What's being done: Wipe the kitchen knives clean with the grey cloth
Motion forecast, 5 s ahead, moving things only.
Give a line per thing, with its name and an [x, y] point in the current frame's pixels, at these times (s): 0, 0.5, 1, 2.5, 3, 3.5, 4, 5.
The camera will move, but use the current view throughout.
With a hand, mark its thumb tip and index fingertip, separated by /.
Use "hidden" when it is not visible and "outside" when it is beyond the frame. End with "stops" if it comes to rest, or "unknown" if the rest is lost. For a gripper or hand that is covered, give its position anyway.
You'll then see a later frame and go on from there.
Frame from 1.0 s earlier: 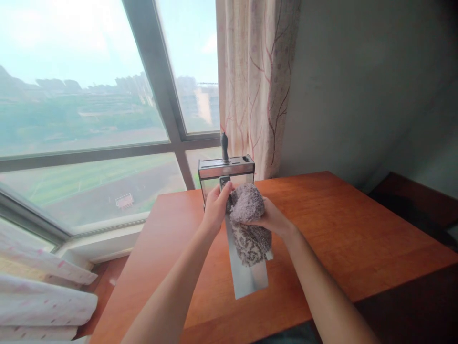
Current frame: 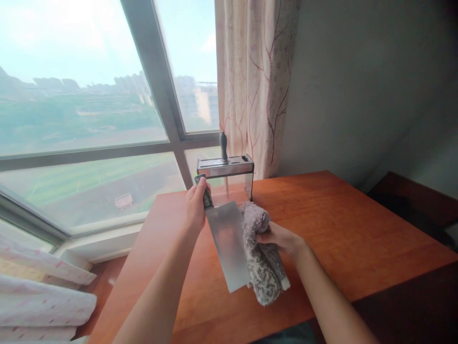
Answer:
steel cleaver with black handle: [225, 232] [224, 237] hidden [224, 237] [217, 222] [225, 203] [234, 198] [254, 196]
fluffy grey cloth: [262, 254] [247, 241] [250, 258] [249, 249] [255, 257] [267, 228] [275, 215] [272, 207]
left hand: [206, 181]/[211, 191] [217, 184]/[218, 196] unknown
right hand: [255, 241]/[246, 227] [235, 226]/[231, 216] [238, 245]/[233, 233] [234, 237]/[229, 223] [241, 244]/[236, 232] [270, 211]/[269, 208] [287, 207]/[279, 199] [277, 198]/[271, 195]

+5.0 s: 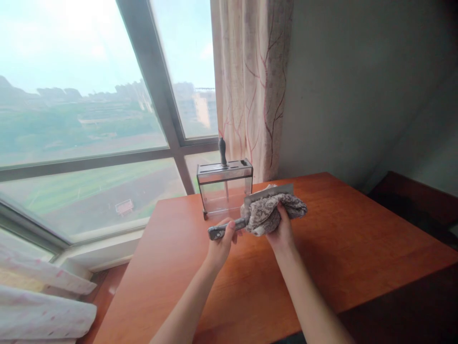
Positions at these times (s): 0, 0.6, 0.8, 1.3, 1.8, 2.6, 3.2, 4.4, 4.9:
steel cleaver with black handle: [253, 201] [243, 208] [254, 198] [261, 194] [255, 197] [230, 213] [231, 221] [224, 220] [233, 217]
fluffy grey cloth: [272, 211] [273, 209] [264, 212] [253, 215] [239, 213] [211, 220] [214, 231] [205, 234] [209, 235]
left hand: [233, 221]/[238, 235] [223, 218]/[230, 231] [233, 221]/[238, 229] [231, 225]/[239, 214] [235, 221]/[234, 209] [199, 212]/[209, 207] [201, 218]/[214, 215] [178, 224]/[200, 212] [193, 223]/[200, 218]
right hand: [277, 202]/[270, 198] [279, 203]/[274, 199] [270, 204]/[263, 201] [256, 207]/[252, 202] [243, 215]/[240, 207] [242, 234]/[245, 246] [245, 243]/[248, 255] [248, 239]/[250, 258] [254, 241]/[255, 259]

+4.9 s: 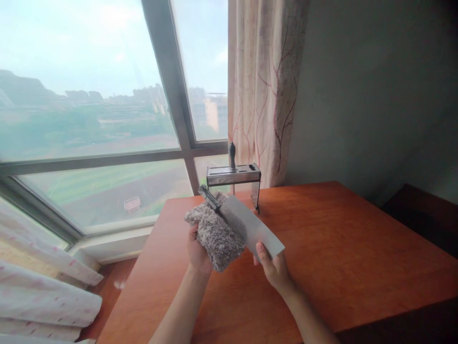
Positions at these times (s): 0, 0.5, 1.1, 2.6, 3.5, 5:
steel cleaver with black handle: [240, 220] [232, 222] [228, 246] [243, 227] [241, 227] [238, 229]
fluffy grey cloth: [216, 235] [211, 232] [207, 228] [197, 224] stops
left hand: [201, 222]/[208, 218] [207, 220]/[217, 215] [206, 218]/[211, 216] [200, 227]/[200, 218] [188, 217]/[203, 204] [186, 215]/[196, 205]
right hand: [260, 245]/[260, 263] [253, 242]/[251, 264] [242, 275]/[247, 286] [276, 229]/[277, 240] [273, 231]/[277, 245] [271, 232]/[274, 246]

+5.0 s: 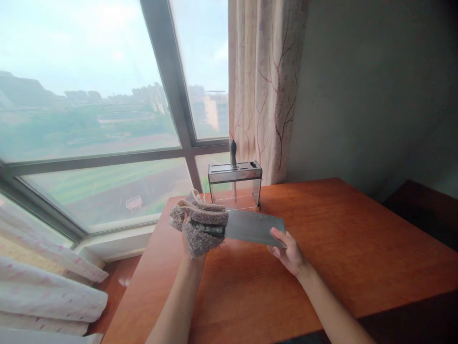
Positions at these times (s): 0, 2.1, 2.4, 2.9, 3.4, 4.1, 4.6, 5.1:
steel cleaver with black handle: [240, 226] [232, 230] [235, 225] [233, 224] [229, 231] [233, 227] [232, 225] [241, 223]
fluffy grey cloth: [200, 223] [201, 221] [209, 222] [209, 224] [195, 221] [198, 221] [203, 222] [202, 218]
left hand: [189, 212]/[198, 202] [201, 212]/[208, 206] [211, 214]/[217, 211] [209, 213]/[216, 211] [191, 211]/[198, 208] [195, 212]/[202, 207] [198, 214]/[203, 210] unknown
right hand: [273, 228]/[276, 242] [251, 251]/[250, 269] [254, 246]/[249, 260] [249, 250]/[242, 264] [250, 254]/[246, 269] [256, 245]/[251, 256] [255, 246]/[255, 266] [273, 231]/[276, 244]

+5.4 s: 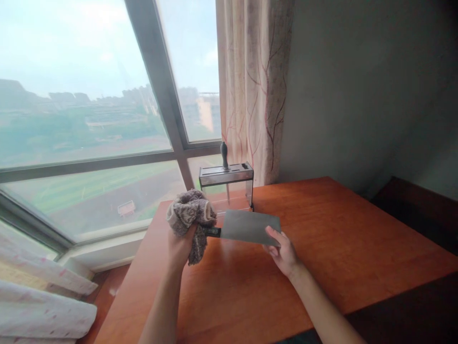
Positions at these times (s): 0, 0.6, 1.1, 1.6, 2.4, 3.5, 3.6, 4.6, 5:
steel cleaver with black handle: [235, 226] [233, 228] [232, 228] [234, 220] [227, 242] [227, 229] [231, 241] [227, 245] [227, 245]
fluffy grey cloth: [192, 220] [189, 228] [193, 228] [198, 224] hidden [200, 225] stops
left hand: [193, 221]/[189, 214] [184, 221]/[190, 212] [178, 219]/[192, 207] [191, 218]/[203, 211] unknown
right hand: [268, 227]/[274, 242] [264, 230]/[272, 246] [265, 230]/[271, 244] [263, 232]/[264, 251] [242, 260]/[247, 270] [246, 253]/[252, 268] [243, 261]/[243, 267] [242, 263]/[237, 260] [242, 264]/[236, 258]

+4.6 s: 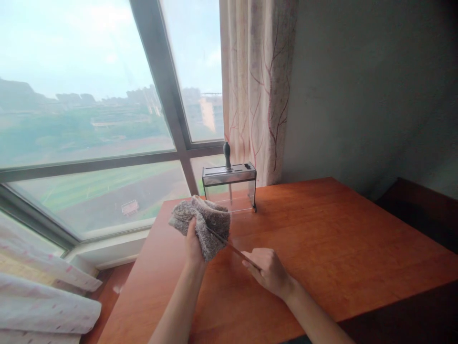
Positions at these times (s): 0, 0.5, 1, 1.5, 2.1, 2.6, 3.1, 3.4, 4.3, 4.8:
steel cleaver with black handle: [229, 246] [230, 246] [233, 247] [239, 230] [232, 233] [229, 231] [239, 223] [235, 226] stops
fluffy grey cloth: [203, 226] [202, 224] [210, 227] [214, 231] [204, 230] [193, 225] [227, 237] [219, 233] [215, 233] [212, 228]
left hand: [199, 219]/[203, 214] [193, 217]/[196, 213] [205, 220]/[209, 216] [215, 222]/[223, 220] [198, 220]/[204, 218] [183, 219]/[194, 209] [225, 224]/[228, 221] [217, 222]/[226, 221] [214, 221]/[219, 220] [207, 219]/[208, 217]
right hand: [245, 264]/[239, 260] [245, 265]/[239, 258] [248, 267]/[245, 267] [257, 249]/[258, 260] [246, 259]/[252, 273] [257, 246]/[254, 269] [251, 250]/[255, 265] [250, 253]/[256, 272] [250, 255]/[255, 274] [250, 260]/[255, 274]

